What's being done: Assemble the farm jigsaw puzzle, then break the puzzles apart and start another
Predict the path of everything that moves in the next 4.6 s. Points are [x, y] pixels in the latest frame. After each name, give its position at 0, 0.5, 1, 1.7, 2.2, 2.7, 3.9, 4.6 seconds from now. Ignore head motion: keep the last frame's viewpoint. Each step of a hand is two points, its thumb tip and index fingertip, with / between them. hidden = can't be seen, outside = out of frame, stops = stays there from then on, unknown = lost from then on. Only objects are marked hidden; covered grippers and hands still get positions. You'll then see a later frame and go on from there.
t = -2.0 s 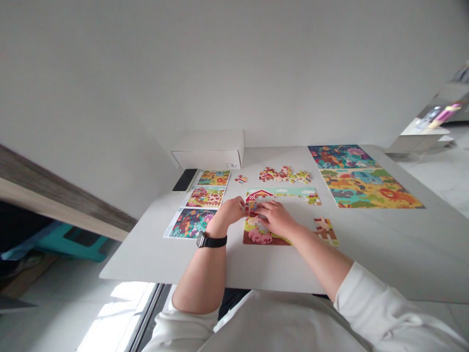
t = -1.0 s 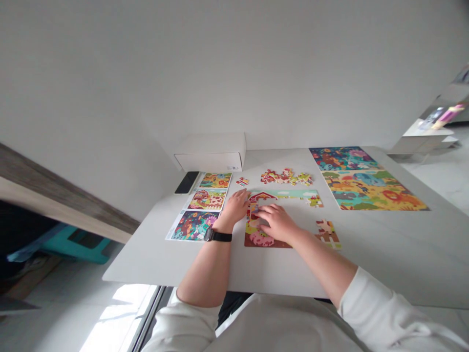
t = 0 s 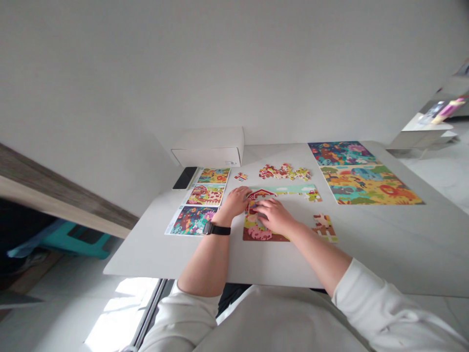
left hand: [248, 198]/[252, 193] [249, 200]/[252, 191] [250, 201]/[253, 190] [249, 202]/[253, 190] [255, 208]/[254, 191] [256, 210]/[256, 191] [256, 205]/[257, 190] [245, 159]/[245, 162]
right hand: [259, 217]/[251, 211] [259, 216]/[252, 213] [264, 212]/[257, 203] [308, 199]/[304, 191] [308, 199]/[304, 190] [307, 201]/[304, 191] [310, 199]/[304, 192] [310, 173]/[304, 168]

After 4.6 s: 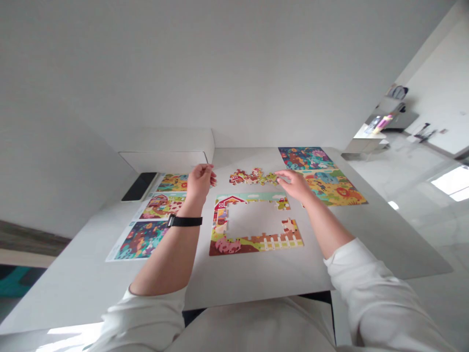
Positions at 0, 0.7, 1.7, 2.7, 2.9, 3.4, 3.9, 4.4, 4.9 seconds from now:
left hand: [212, 166]/[213, 168] [235, 185]/[234, 175] [226, 178]/[221, 175] [239, 189]/[242, 186] [238, 186]/[242, 184] [244, 192]/[247, 185] [243, 190]/[247, 184] [248, 194]/[252, 189] [247, 193]/[252, 189]
right hand: [278, 179]/[273, 175] [250, 192]/[244, 184] [256, 183]/[256, 184] [262, 183]/[260, 180] [255, 181]/[251, 172] [261, 185]/[264, 180] [256, 188]/[254, 178] [260, 182]/[260, 177] [261, 180]/[261, 173]

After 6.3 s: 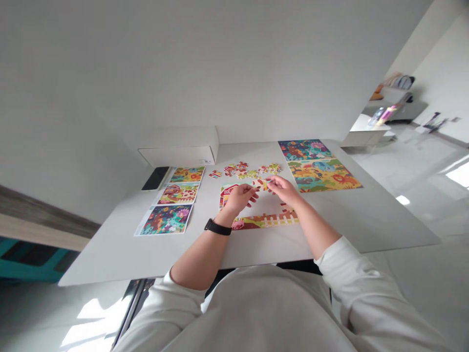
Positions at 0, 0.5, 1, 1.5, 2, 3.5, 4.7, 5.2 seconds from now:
red and yellow edge puzzle piece: [262, 184] [264, 185] [289, 185] [286, 193] [285, 194] stops
left hand: [259, 187]/[255, 193] [256, 190]/[258, 195] [272, 214]/[280, 207] [280, 224]/[291, 220] stops
right hand: [266, 183]/[264, 182] [266, 185]/[267, 188] [286, 186]/[287, 185] [286, 197]/[287, 195] [287, 197]/[286, 193] [287, 199]/[282, 196] [286, 200]/[285, 202] unknown

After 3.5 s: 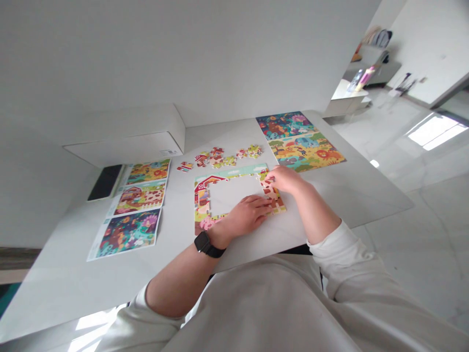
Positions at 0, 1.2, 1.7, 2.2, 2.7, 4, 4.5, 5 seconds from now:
left hand: [265, 217]/[277, 210] [264, 217]/[275, 211] [264, 216]/[275, 210] [225, 189]/[226, 178] [207, 211]/[205, 184] [248, 225]/[248, 192] [250, 220]/[247, 190] [231, 188]/[234, 180]

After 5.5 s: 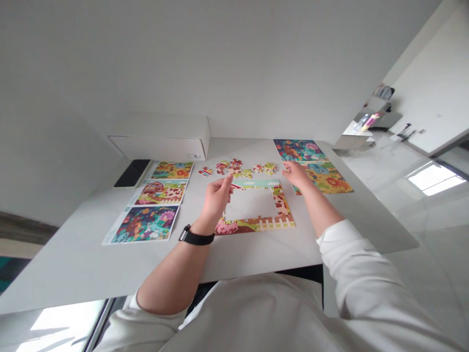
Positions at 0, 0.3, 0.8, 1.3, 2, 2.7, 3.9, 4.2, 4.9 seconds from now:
yellow-green puzzle piece: [272, 168] [272, 168] [271, 167] [266, 165] [259, 186] [254, 185] [266, 185] [268, 189] [267, 192]
left hand: [231, 173]/[230, 194] [230, 173]/[230, 179] [231, 174]/[231, 179] [239, 179]/[236, 183] [254, 191]/[249, 196] [254, 189]/[246, 196] [258, 191]/[260, 185] [260, 193]/[264, 188] [261, 195]/[263, 192]
right hand: [281, 171]/[281, 164] [272, 166]/[274, 162] [270, 170]/[272, 167] [268, 168]/[273, 166] [263, 189]/[267, 187] [275, 180]/[276, 181] [267, 186]/[269, 187] [282, 180]/[279, 180] [278, 190]/[269, 191]

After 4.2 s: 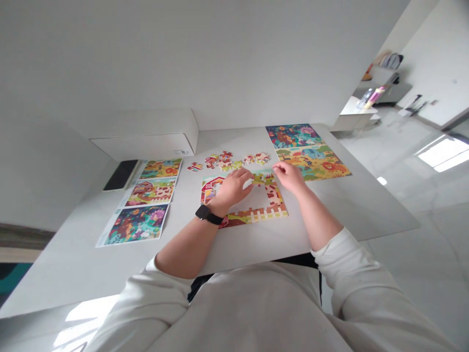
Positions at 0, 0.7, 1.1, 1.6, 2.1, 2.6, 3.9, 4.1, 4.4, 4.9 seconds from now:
pink, red and green puzzle piece: [251, 159] [251, 159] [251, 159] [251, 159] [251, 159] [251, 159] [249, 160] [249, 159] [251, 158] [256, 168]
left hand: [251, 184]/[254, 179] [252, 187]/[256, 183] [252, 187]/[257, 184] [255, 190]/[261, 187] [257, 194]/[261, 186] [218, 161]/[225, 156] [202, 167]/[208, 168] [203, 166]/[209, 168] [204, 166]/[209, 168] [226, 176]/[226, 177]
right hand: [274, 169]/[271, 169] [271, 179]/[262, 181] [271, 180]/[261, 182] [271, 182]/[261, 183] [272, 184]/[263, 187] [272, 184]/[262, 185] [250, 163]/[248, 154] [250, 164]/[247, 155] [252, 159]/[250, 157] [259, 173]/[265, 173]

